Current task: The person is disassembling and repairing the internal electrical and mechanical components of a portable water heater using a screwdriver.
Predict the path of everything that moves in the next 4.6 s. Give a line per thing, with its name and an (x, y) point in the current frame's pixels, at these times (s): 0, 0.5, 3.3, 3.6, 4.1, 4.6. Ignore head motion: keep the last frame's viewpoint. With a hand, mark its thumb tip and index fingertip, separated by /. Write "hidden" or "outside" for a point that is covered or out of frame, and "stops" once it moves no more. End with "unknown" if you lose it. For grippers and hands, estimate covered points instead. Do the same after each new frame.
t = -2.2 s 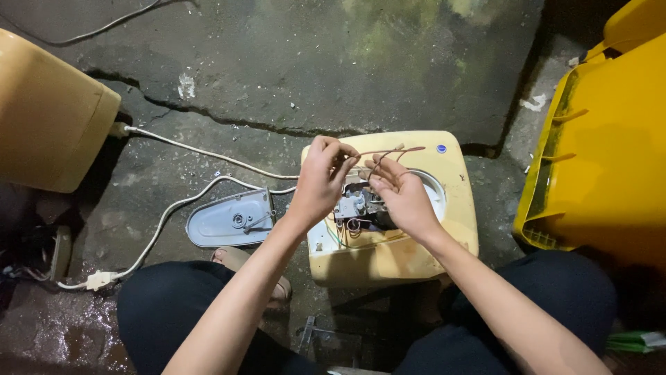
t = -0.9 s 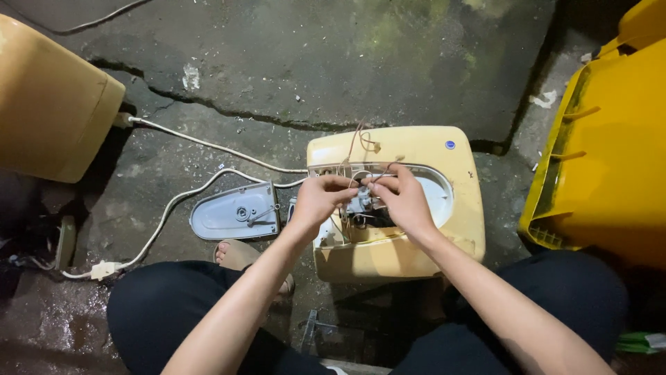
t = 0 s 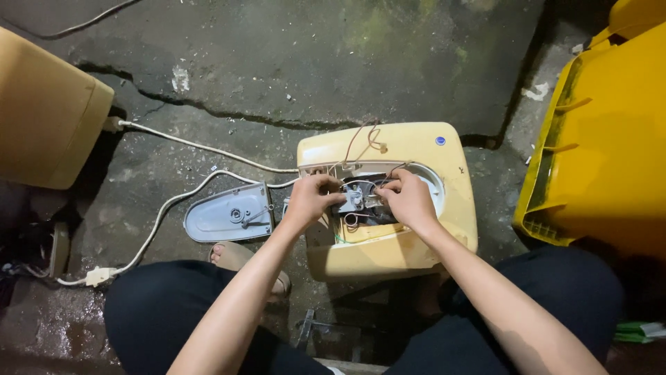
grey thermostat assembly with wires: (354, 198) (355, 195) (350, 208) (352, 210) (350, 213) (349, 198)
left hand: (343, 200)/(341, 187) (346, 198)/(323, 169) (226, 272)/(228, 273) (245, 266)/(234, 267) (222, 262)/(225, 266) unknown
right hand: (379, 193)/(387, 178) (389, 193)/(402, 178) (377, 205)/(376, 193) (377, 208)/(377, 196) (376, 203)/(377, 199) (381, 194)/(377, 194)

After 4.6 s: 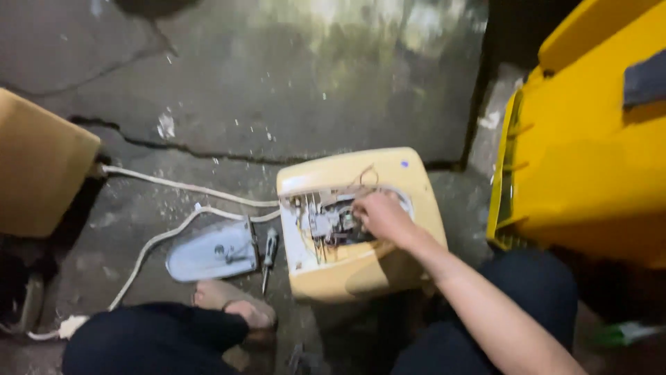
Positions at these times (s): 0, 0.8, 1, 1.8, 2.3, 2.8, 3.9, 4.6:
right hand: (358, 217)/(355, 218) (356, 224)/(351, 217) (355, 220)/(351, 215) (351, 221)/(350, 211) (353, 225)/(350, 211) (333, 250)/(331, 244) (328, 262)/(330, 248) (348, 234)/(347, 223)

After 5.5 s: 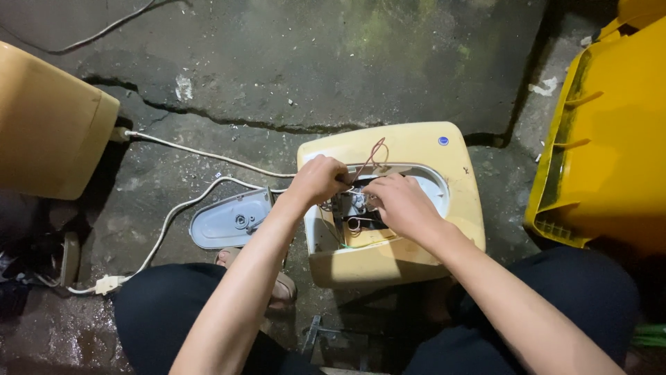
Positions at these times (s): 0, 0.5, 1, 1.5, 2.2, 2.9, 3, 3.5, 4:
left hand: (344, 187)/(347, 185) (340, 181)/(344, 183) (339, 179)/(344, 180) (339, 181)/(345, 185) (339, 176)/(346, 180) stops
right hand: (374, 202)/(372, 203) (376, 205)/(367, 199) (377, 205)/(367, 196) (379, 236)/(374, 200) (350, 255)/(354, 233) (349, 254)/(355, 233) (349, 253)/(356, 235) (350, 254)/(356, 236) (351, 252)/(358, 239)

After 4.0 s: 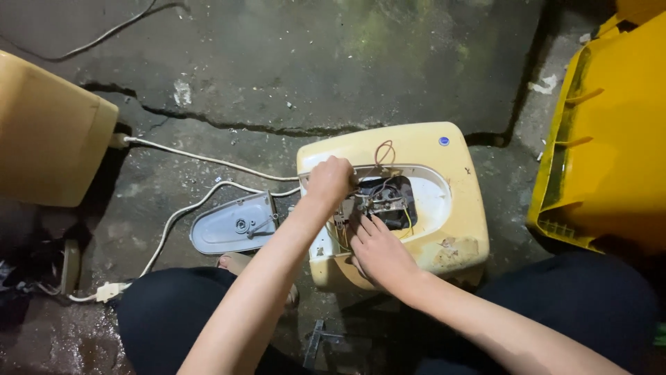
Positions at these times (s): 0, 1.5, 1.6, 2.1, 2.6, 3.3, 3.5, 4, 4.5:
left hand: (343, 176)/(348, 182) (338, 177)/(341, 181) (340, 182)/(344, 183) (338, 186)/(346, 187) (331, 195)/(346, 188) (331, 203)/(343, 188) (330, 222)/(343, 188) (331, 216)/(342, 186) (337, 218)/(344, 191)
right hand: (354, 255)/(361, 242) (355, 253)/(354, 233) (354, 253)/(356, 237) (344, 253)/(355, 230) (341, 253)/(354, 229) (345, 248)/(356, 231) (344, 251)/(354, 228) (343, 253)/(354, 229) (344, 254)/(356, 235)

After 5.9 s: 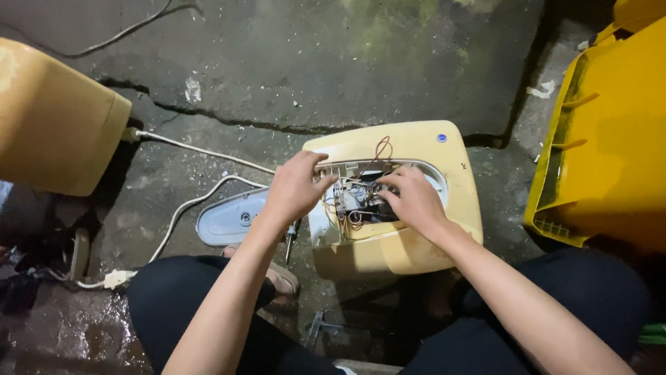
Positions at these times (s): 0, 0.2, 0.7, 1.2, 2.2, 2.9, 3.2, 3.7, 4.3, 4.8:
left hand: (333, 180)/(325, 159) (340, 175)/(331, 158) (367, 182)/(364, 169) (364, 181)/(366, 171) (350, 172)/(346, 164) (353, 169)/(351, 156) (352, 172)/(350, 159) (350, 176)/(352, 166) (338, 178)/(347, 174) (338, 177)/(346, 173)
right hand: (383, 195)/(381, 185) (378, 198)/(375, 189) (398, 181)/(393, 182) (398, 178)/(393, 185) (394, 186)/(390, 187) (410, 170)/(402, 158) (409, 171)/(403, 168) (399, 169)/(394, 165) (394, 174)/(392, 167) (401, 180)/(397, 174)

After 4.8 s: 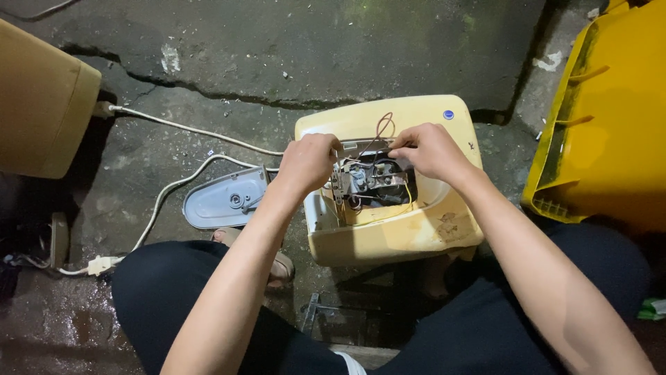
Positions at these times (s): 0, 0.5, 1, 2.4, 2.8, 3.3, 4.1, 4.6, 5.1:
left hand: (330, 154)/(338, 150) (331, 158)/(342, 151) (327, 165)/(340, 157) (347, 157)/(354, 156) (350, 156)/(349, 157) (333, 160)/(341, 156) (344, 165)/(339, 159) stops
right hand: (396, 157)/(391, 151) (394, 155)/(389, 149) (394, 141)/(391, 137) (378, 176)/(385, 166) (379, 174)/(383, 165) (391, 169)/(387, 139) (372, 171)/(373, 169) stops

